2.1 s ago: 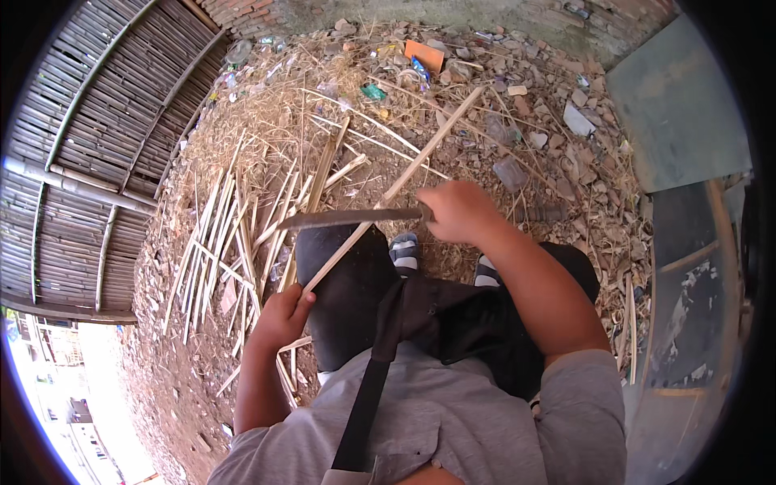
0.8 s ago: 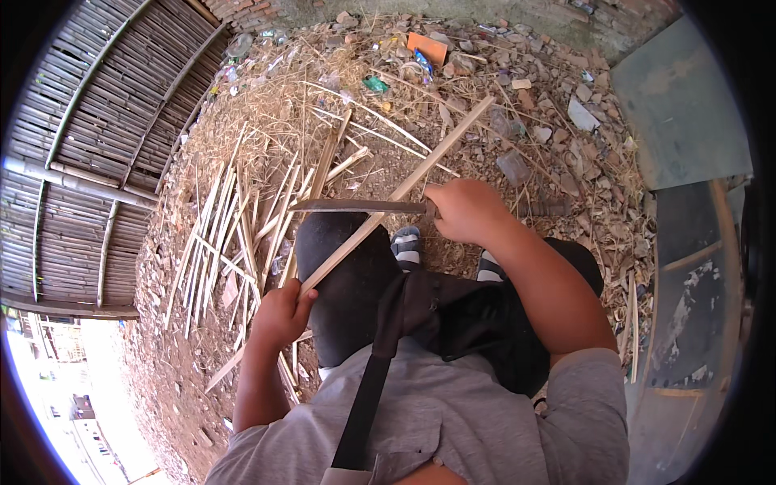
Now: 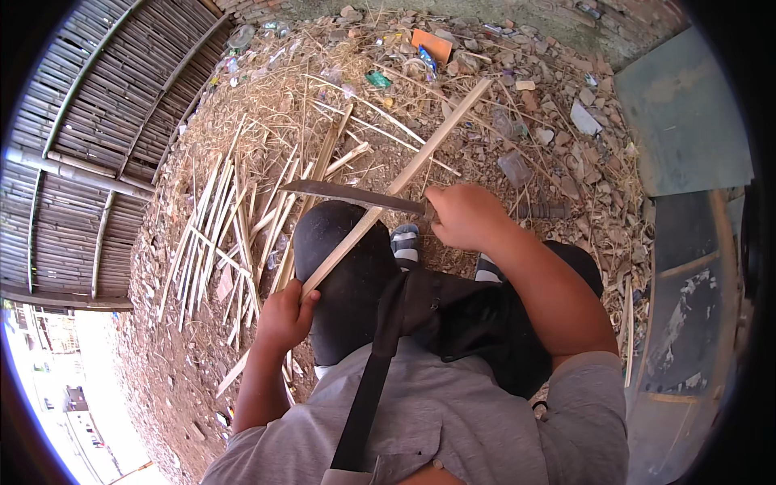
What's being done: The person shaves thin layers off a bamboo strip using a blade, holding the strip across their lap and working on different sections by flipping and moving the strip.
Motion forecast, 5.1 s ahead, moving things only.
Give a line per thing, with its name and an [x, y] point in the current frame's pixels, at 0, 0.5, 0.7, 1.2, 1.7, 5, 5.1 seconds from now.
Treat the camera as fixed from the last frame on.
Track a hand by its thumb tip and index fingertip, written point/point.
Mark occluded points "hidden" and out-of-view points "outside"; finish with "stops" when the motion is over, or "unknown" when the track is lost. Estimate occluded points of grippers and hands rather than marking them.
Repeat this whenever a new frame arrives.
machete: [373, 199] [364, 233] [391, 167] [373, 209] [365, 223] [405, 169] [398, 181]
right hand: [440, 225]/[439, 212] [428, 229]/[427, 214] [446, 198]/[448, 182] [439, 222]/[437, 210] [432, 226]/[428, 216] [467, 193]/[467, 181] [466, 197]/[462, 188]

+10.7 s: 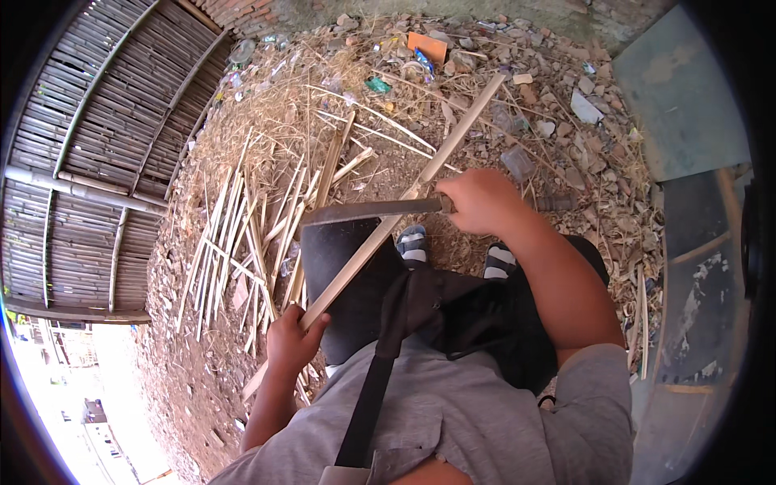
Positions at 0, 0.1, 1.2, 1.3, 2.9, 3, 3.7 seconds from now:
long bamboo strip: [384, 229] [386, 226] [372, 219] [371, 219] [397, 208] [396, 207] [398, 195]
machete: [392, 209] [393, 212] [398, 166] [398, 165] [452, 83] [451, 81] [406, 178]
left hand: [324, 318]/[305, 326] [327, 315]/[305, 324] [323, 302]/[313, 320] [323, 303]/[313, 320] [303, 332]/[288, 326] [304, 331]/[292, 331] [322, 310]/[306, 322]
right hand: [460, 208]/[455, 197] [457, 213]/[451, 201] [451, 196]/[453, 186] [452, 192]/[455, 181] [449, 149]/[449, 140] [453, 147]/[453, 136] [460, 201]/[458, 192]

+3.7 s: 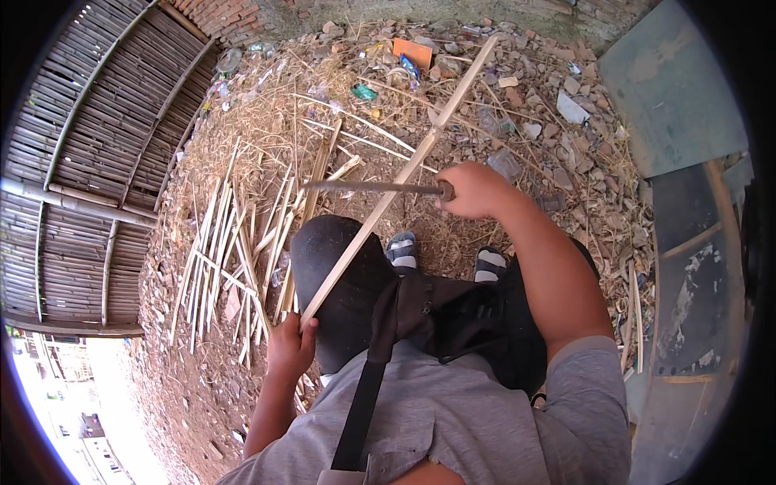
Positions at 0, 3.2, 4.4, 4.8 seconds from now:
machete: [390, 187] [394, 168] [393, 200] [429, 129]
right hand: [444, 207]/[443, 198] [452, 195]/[450, 182] [459, 194]/[455, 187] [484, 165]/[487, 157]

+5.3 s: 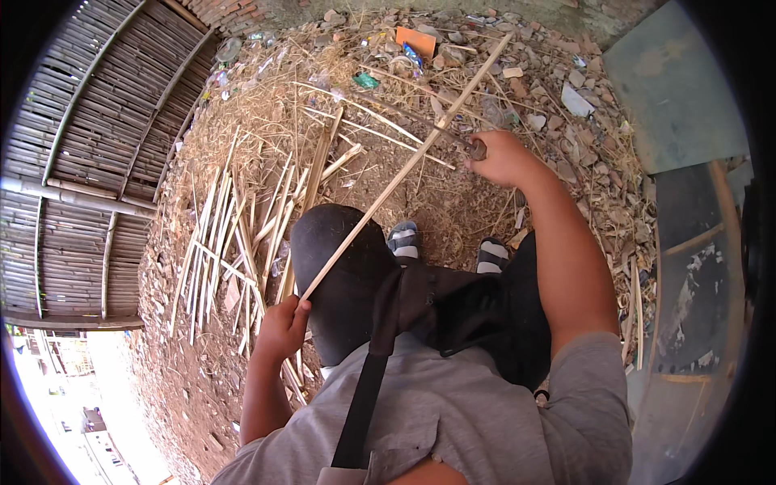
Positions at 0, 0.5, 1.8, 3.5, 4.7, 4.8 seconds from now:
machete: [430, 125] [419, 135] [406, 162] [396, 180] [452, 96] [452, 104]
right hand: [469, 164]/[471, 146] [461, 173]/[466, 161] [454, 185]/[456, 165] [466, 186]/[463, 174] [479, 154]/[486, 145] [480, 151]/[488, 141]

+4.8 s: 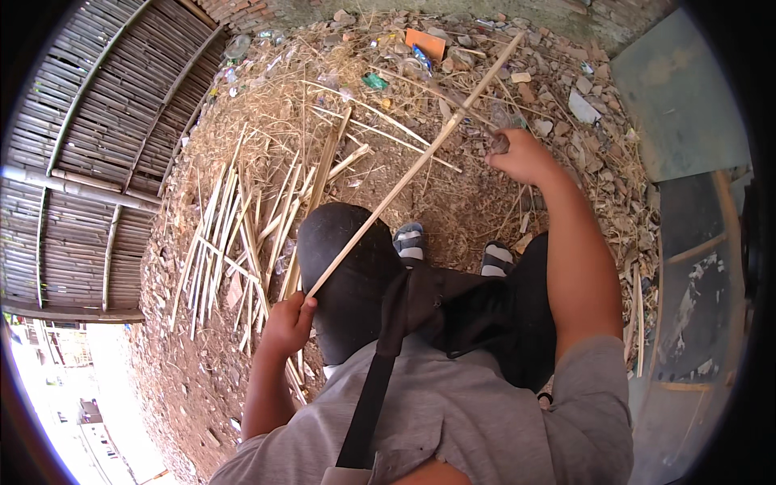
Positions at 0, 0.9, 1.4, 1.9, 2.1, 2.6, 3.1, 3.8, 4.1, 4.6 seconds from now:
long bamboo strip: [404, 183] [388, 182] [389, 187] [397, 194] [397, 191] [398, 191] [398, 188] [399, 193] [400, 186] [397, 180]
machete: [461, 107] [429, 129] [426, 144] [433, 154] [456, 131] [451, 136] [454, 112] [401, 184] [451, 109] [456, 128]
right hand: [488, 154]/[496, 144] [468, 174]/[473, 159] [465, 187]/[469, 174] [470, 197]/[471, 177] [479, 176]/[484, 155] [475, 174]/[482, 154] [485, 164]/[490, 153] [457, 211]/[459, 190] [488, 167]/[495, 156] [473, 174]/[477, 156]

